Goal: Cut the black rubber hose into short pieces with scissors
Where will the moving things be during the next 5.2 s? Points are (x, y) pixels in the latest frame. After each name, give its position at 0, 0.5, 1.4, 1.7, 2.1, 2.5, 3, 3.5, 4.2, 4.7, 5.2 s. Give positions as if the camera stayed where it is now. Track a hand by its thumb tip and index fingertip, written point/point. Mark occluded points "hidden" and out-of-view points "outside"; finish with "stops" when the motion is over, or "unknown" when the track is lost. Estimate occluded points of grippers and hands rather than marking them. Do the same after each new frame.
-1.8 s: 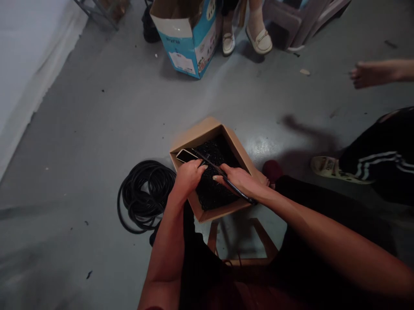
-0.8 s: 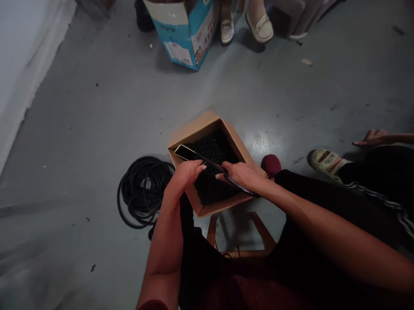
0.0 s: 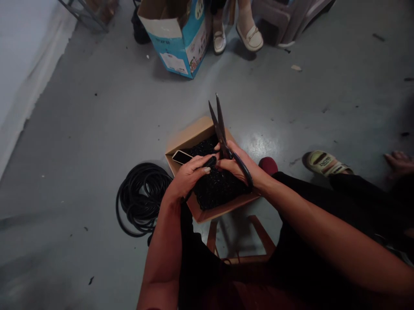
large black scissors: (226, 148) (228, 142) (210, 158) (208, 163) (210, 163) (209, 164) (210, 165) (210, 165) (209, 168) (212, 170) (213, 171)
black rubber hose: (210, 162) (213, 160) (184, 149) (185, 149) (188, 150) (188, 150) (191, 153) (192, 157) (192, 161) (196, 160) (197, 163)
left hand: (210, 169)/(215, 156) (214, 171)/(213, 153) (180, 157)/(185, 152) (181, 156)/(185, 151) (184, 156)/(188, 152) (184, 156)/(189, 152) (188, 160)/(194, 155) (189, 162)/(195, 158) (192, 162)/(194, 173) (196, 163)/(200, 159) (197, 165)/(199, 161)
right hand: (218, 163)/(216, 151) (219, 158)/(219, 146) (205, 171)/(207, 162) (203, 175)/(203, 164) (203, 176)/(205, 164) (203, 177)/(204, 166) (203, 178)/(205, 168) (206, 173)/(210, 171) (207, 177)/(212, 176) (207, 179)/(210, 174) (208, 178)/(214, 177)

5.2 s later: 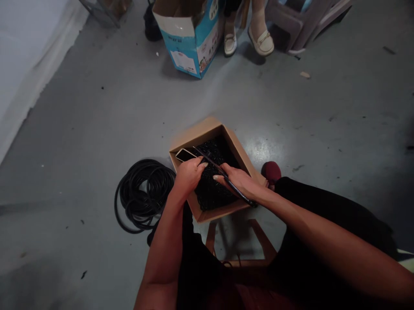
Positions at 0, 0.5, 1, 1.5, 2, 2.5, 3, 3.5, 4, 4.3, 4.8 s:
large black scissors: (221, 171) (219, 175) (218, 184) (219, 186) (228, 165) (237, 152) (238, 148) (243, 145) (241, 145) (238, 146) (237, 146)
black rubber hose: (204, 161) (205, 167) (204, 174) (204, 174) (210, 159) (219, 160) (220, 158) stops
left hand: (205, 163)/(206, 160) (205, 170)/(204, 174) (204, 176)/(201, 179) (205, 177)/(202, 180) (211, 165)/(215, 157) (219, 170)/(223, 151) (223, 169)/(223, 151) (219, 160)/(221, 153) (219, 157)/(216, 154) (219, 158)/(216, 155) (220, 162)/(219, 146)
right hand: (216, 177)/(221, 177) (217, 183)/(223, 184) (214, 190)/(220, 193) (215, 191)/(219, 195) (218, 170)/(222, 173) (224, 165)/(226, 154) (225, 161)/(227, 149) (231, 157)/(233, 145) (230, 158)/(231, 147) (228, 160)/(229, 150) (227, 161)/(228, 150)

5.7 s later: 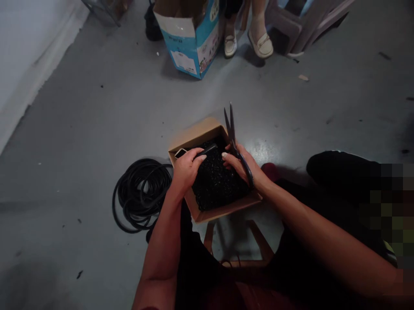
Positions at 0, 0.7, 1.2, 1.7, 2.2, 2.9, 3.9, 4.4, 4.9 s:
large black scissors: (234, 146) (220, 165) (224, 169) (221, 167) (220, 169) (224, 167) (220, 170) stops
black rubber hose: (207, 151) (199, 148) (205, 150) (204, 154) (203, 159) (202, 157) (200, 154) (204, 159) (205, 159)
left hand: (204, 156)/(207, 153) (196, 151)/(199, 147) (202, 156)/(207, 153) (201, 159)/(206, 155) (202, 162)/(206, 166) (201, 163)/(207, 158) (201, 160)/(204, 154) (202, 164)/(205, 157) (205, 164)/(209, 156)
right hand: (222, 156)/(224, 150) (212, 174)/(213, 163) (211, 178)/(214, 163) (215, 173)/(217, 170) (215, 175)/(218, 174) (217, 173)/(220, 173) (215, 179)/(217, 173) (215, 182)/(215, 173) (217, 177)/(219, 173)

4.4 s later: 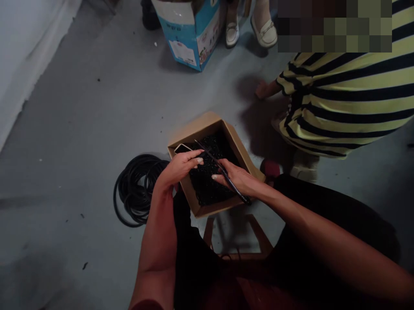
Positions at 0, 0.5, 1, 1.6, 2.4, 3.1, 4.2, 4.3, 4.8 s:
large black scissors: (220, 167) (221, 165) (220, 165) (219, 167) (216, 173) (227, 151) (239, 135) (238, 137) (218, 157)
black rubber hose: (203, 153) (205, 153) (197, 167) (203, 158) (201, 165) (205, 162) (217, 154) (213, 149) (192, 138)
left hand: (201, 158)/(204, 151) (204, 158)/(208, 151) (205, 157)/(205, 168) (203, 161)/(205, 157) (201, 168)/(200, 175) (207, 170)/(213, 167) (213, 160)/(214, 154) (208, 156)/(210, 151) (189, 145)/(193, 138)
right hand: (214, 177)/(215, 167) (217, 172)/(218, 167) (217, 173)/(219, 169) (215, 174)/(217, 169) (215, 180)/(219, 179) (218, 163)/(221, 156) (224, 148)/(228, 140) (223, 148)/(228, 142) (210, 167)/(212, 159)

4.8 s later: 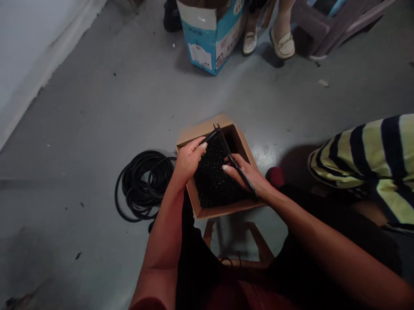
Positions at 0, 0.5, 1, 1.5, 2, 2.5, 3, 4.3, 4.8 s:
black rubber hose: (209, 138) (214, 140) (213, 139) (215, 139) (217, 145) (215, 148) (216, 150) (215, 153) (216, 155)
left hand: (205, 145)/(209, 138) (211, 145)/(216, 143) (210, 145)/(215, 142) (212, 145)/(216, 143) (216, 151)/(219, 151) (213, 154)/(217, 153) (215, 155)/(219, 157) (217, 155)/(218, 163) (216, 156)/(212, 168)
right hand: (223, 168)/(225, 161) (223, 170)/(223, 161) (226, 169)/(225, 161) (225, 170)/(224, 160) (226, 169)/(226, 161) (227, 167)/(227, 166) (229, 168)/(230, 168) (228, 171)/(233, 170) (228, 172)/(233, 171)

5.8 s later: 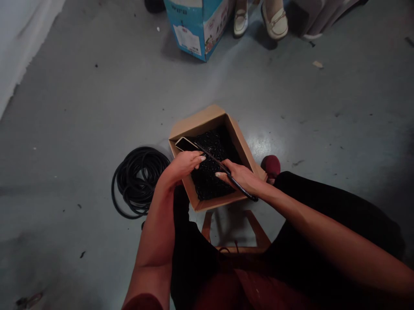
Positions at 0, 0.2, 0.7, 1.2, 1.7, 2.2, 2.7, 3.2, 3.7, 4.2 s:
large black scissors: (221, 165) (222, 165) (222, 165) (224, 163) (234, 140) (248, 126) (235, 129) (219, 147) (220, 150) (220, 153)
black rubber hose: (204, 155) (205, 154) (206, 153) (207, 153) (224, 151) (220, 146) (202, 132) (185, 128) (194, 131) (196, 135)
left hand: (204, 157)/(201, 168) (204, 158)/(204, 162) (203, 156)/(207, 155) (207, 156)/(206, 164) (221, 158)/(228, 156) (217, 156)/(219, 148) (197, 141)/(201, 136) (181, 139)/(184, 132) (191, 140)/(196, 133) (193, 142)/(197, 135)
right hand: (218, 175)/(223, 174) (217, 174)/(223, 173) (217, 171)/(223, 172) (219, 169)/(226, 171) (223, 153)/(226, 147) (231, 136)/(236, 128) (220, 135)/(222, 130) (212, 157)/(212, 148) (211, 161)/(210, 149) (210, 165)/(211, 152)

